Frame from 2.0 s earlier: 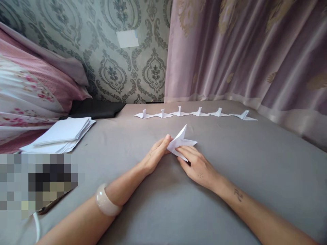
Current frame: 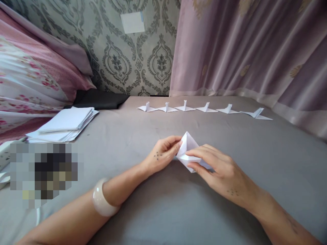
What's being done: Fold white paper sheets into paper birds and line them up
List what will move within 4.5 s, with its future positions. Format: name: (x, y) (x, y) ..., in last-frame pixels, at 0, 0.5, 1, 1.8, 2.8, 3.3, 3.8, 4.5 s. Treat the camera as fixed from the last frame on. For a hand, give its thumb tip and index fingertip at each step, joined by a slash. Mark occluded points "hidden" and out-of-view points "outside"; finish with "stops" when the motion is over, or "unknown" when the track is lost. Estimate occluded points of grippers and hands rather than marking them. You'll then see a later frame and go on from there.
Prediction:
partly folded white paper bird: (189, 152) (197, 153) (195, 150) (193, 132) (202, 142) (204, 146) (199, 148) (188, 150)
left hand: (185, 143)/(190, 142) (192, 152)/(200, 149) (195, 156)/(203, 151) (180, 141)/(185, 134) (184, 153)/(194, 145) (188, 147)/(193, 142) (186, 143)/(190, 138) (186, 142)/(191, 141)
right hand: (194, 164)/(185, 157) (195, 155)/(195, 143) (194, 153)/(198, 142) (200, 149)/(201, 137) (197, 161)/(206, 129) (216, 148)/(207, 130) (207, 150)/(199, 145) (201, 157)/(196, 137)

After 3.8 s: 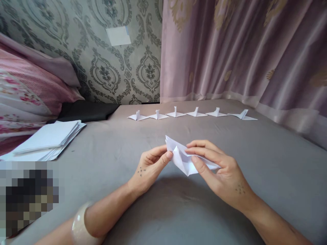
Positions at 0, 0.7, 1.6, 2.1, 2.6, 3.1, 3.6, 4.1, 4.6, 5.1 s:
partly folded white paper bird: (186, 158) (176, 161) (181, 159) (180, 161) (180, 158) (178, 157) (177, 160) (177, 165) (180, 169) (174, 156)
left hand: (173, 154)/(178, 147) (173, 152)/(179, 150) (171, 163)/(182, 155) (170, 165)/(181, 157) (173, 166)/(179, 156) (175, 158)/(176, 156) (178, 162)/(179, 159) (179, 163)/(181, 162) (182, 164)/(183, 165) (175, 158)/(175, 154)
right hand: (194, 160)/(186, 155) (188, 167)/(182, 147) (190, 163)/(183, 160) (191, 168)/(183, 164) (190, 165)/(183, 160) (185, 162)/(183, 161) (183, 165)/(180, 163) (183, 165)/(182, 163) (185, 162)/(184, 160) (180, 163)/(179, 161)

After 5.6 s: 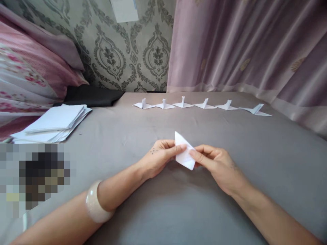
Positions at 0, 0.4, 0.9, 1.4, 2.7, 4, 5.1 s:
partly folded white paper bird: (184, 152) (186, 139) (185, 139) (173, 130) (173, 127) (172, 133) (171, 137)
left hand: (186, 144)/(189, 152) (192, 150)/(186, 151) (184, 145)/(180, 149) (170, 130)/(171, 140) (174, 133)/(177, 128) (166, 136)/(169, 134) (167, 143)/(174, 131)
right hand: (191, 152)/(189, 157) (192, 144)/(191, 146) (185, 147)/(185, 148) (173, 131)/(173, 137) (174, 140)/(172, 127) (181, 140)/(176, 136) (179, 147)/(177, 148)

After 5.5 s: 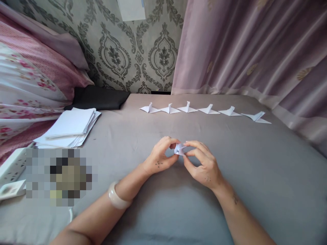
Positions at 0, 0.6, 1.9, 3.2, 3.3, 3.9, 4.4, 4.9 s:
partly folded white paper bird: (179, 149) (181, 148) (184, 141) (180, 145) (181, 146) (183, 148) (184, 154) (185, 158)
left hand: (176, 153)/(181, 145) (183, 150)/(183, 145) (177, 138)/(182, 146) (178, 144)/(178, 139) (178, 144)/(175, 134) (182, 146)/(182, 146) (184, 149)/(186, 149) (185, 151)/(188, 151)
right hand: (187, 157)/(187, 158) (186, 153)/(188, 157) (187, 145)/(188, 148) (185, 147)/(185, 142) (187, 147)/(186, 139) (190, 148)/(188, 146) (188, 150)/(188, 148) (188, 152)/(184, 150)

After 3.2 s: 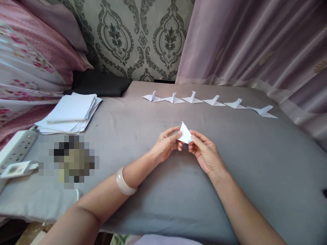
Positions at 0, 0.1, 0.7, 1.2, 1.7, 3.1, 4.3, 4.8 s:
partly folded white paper bird: (185, 134) (185, 135) (188, 137) (190, 143) (191, 147) (190, 139) (192, 136) (189, 141)
left hand: (183, 133)/(182, 128) (183, 133)/(180, 124) (188, 135)/(187, 135) (190, 138)/(192, 138) (191, 140)/(194, 140) (192, 141)/(187, 148) (191, 143)/(191, 138) (182, 141)/(190, 141)
right hand: (191, 137)/(190, 131) (192, 136)/(192, 129) (195, 137)/(193, 136) (194, 140)/(194, 137) (194, 141)/(190, 139) (195, 135)/(194, 133) (194, 140)/(194, 140) (196, 144)/(192, 143)

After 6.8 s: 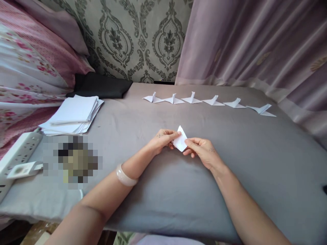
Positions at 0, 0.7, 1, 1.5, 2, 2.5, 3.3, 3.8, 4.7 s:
left hand: (184, 133)/(181, 140) (177, 138)/(181, 135) (179, 141)/(180, 136) (177, 140)/(178, 135) (178, 134)/(175, 137) (175, 134)/(176, 136) (175, 134)/(176, 138) (177, 137)/(176, 141) (180, 136)/(177, 135)
right hand: (184, 140)/(182, 143) (186, 139)/(187, 140) (187, 140)/(188, 136) (187, 140)/(186, 136) (187, 135)/(186, 136) (189, 137)/(185, 138) (190, 138)/(185, 139) (193, 141)/(185, 140) (186, 137)/(187, 134)

